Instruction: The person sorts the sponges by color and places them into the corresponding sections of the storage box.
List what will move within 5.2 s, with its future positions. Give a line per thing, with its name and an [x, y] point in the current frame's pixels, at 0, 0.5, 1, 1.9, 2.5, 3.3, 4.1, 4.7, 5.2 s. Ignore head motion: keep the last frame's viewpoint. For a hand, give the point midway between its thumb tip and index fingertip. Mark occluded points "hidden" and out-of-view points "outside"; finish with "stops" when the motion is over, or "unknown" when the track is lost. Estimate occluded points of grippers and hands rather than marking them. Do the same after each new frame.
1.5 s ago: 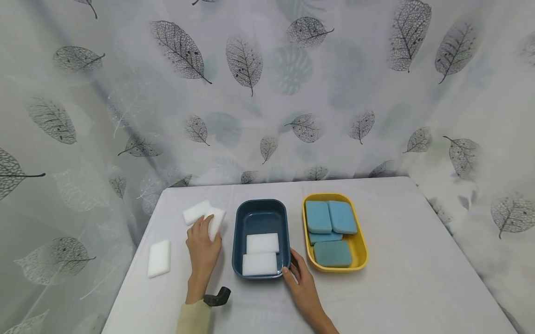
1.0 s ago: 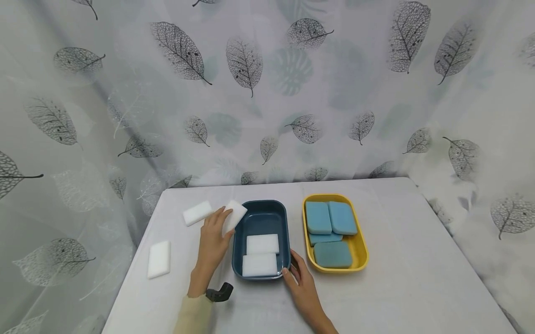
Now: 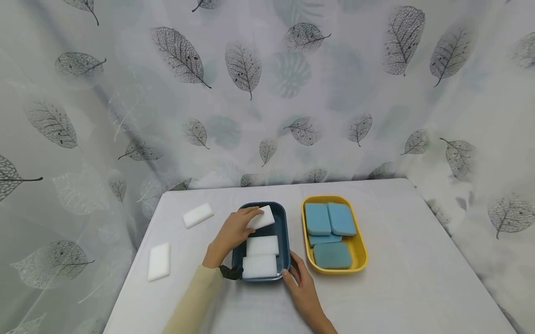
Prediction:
white rectangular sponge: [262, 217] [264, 225] [265, 230] stops
white rectangular sponge: [197, 215] [197, 215] [197, 215] [197, 215] [197, 215] [197, 215] [197, 213] [198, 213] [205, 206]
left hand: [262, 222] [264, 228] [266, 231] [257, 227] [238, 220] [216, 210] [210, 210] [209, 210] [218, 205]

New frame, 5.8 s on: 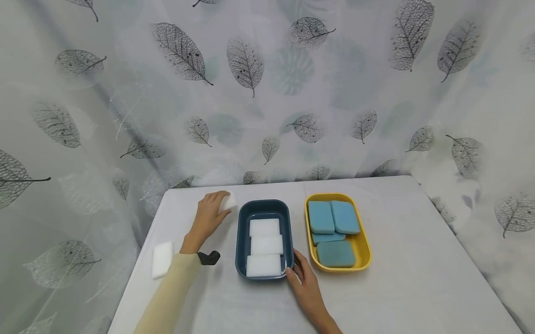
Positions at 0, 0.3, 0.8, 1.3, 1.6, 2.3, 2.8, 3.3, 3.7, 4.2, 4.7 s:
white rectangular sponge: [226, 202] [236, 203] [253, 206] [263, 210] [266, 213] [266, 216] [268, 216] [267, 215] [268, 216] [266, 216] [263, 217]
left hand: [232, 203] [242, 205] [259, 210] [270, 213] [273, 214] [275, 217] [274, 218] [273, 217] [273, 218] [268, 217] [252, 216]

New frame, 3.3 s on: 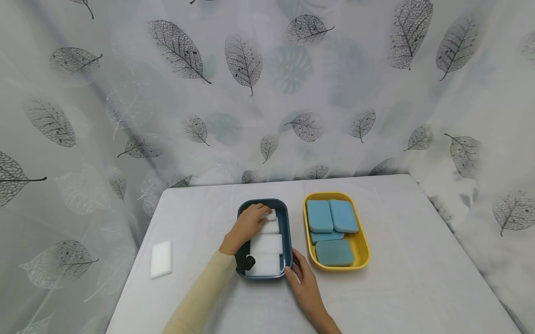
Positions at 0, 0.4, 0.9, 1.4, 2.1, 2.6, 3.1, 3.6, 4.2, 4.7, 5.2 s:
white rectangular sponge: [160, 259] [160, 259] [160, 259] [160, 259] [160, 259] [161, 257] [162, 256] [162, 256] [165, 256] [180, 248] [199, 239]
left hand: [272, 216] [272, 218] [267, 216] [250, 215] [204, 230] [180, 247] [162, 259] [163, 262] [164, 262] [179, 252] [197, 243]

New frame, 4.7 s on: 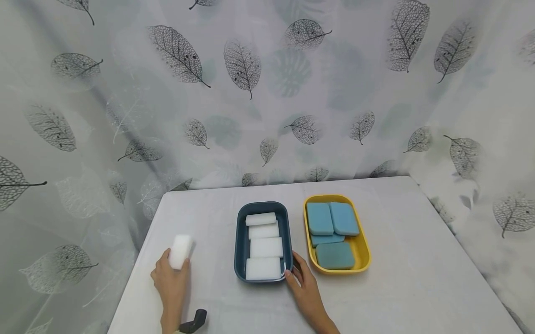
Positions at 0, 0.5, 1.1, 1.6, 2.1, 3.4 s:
white rectangular sponge: [180, 251] [199, 242] [228, 231] [251, 235] [263, 239] [266, 239]
left hand: [179, 256] [197, 246] [225, 236] [248, 237] [261, 242] [264, 243]

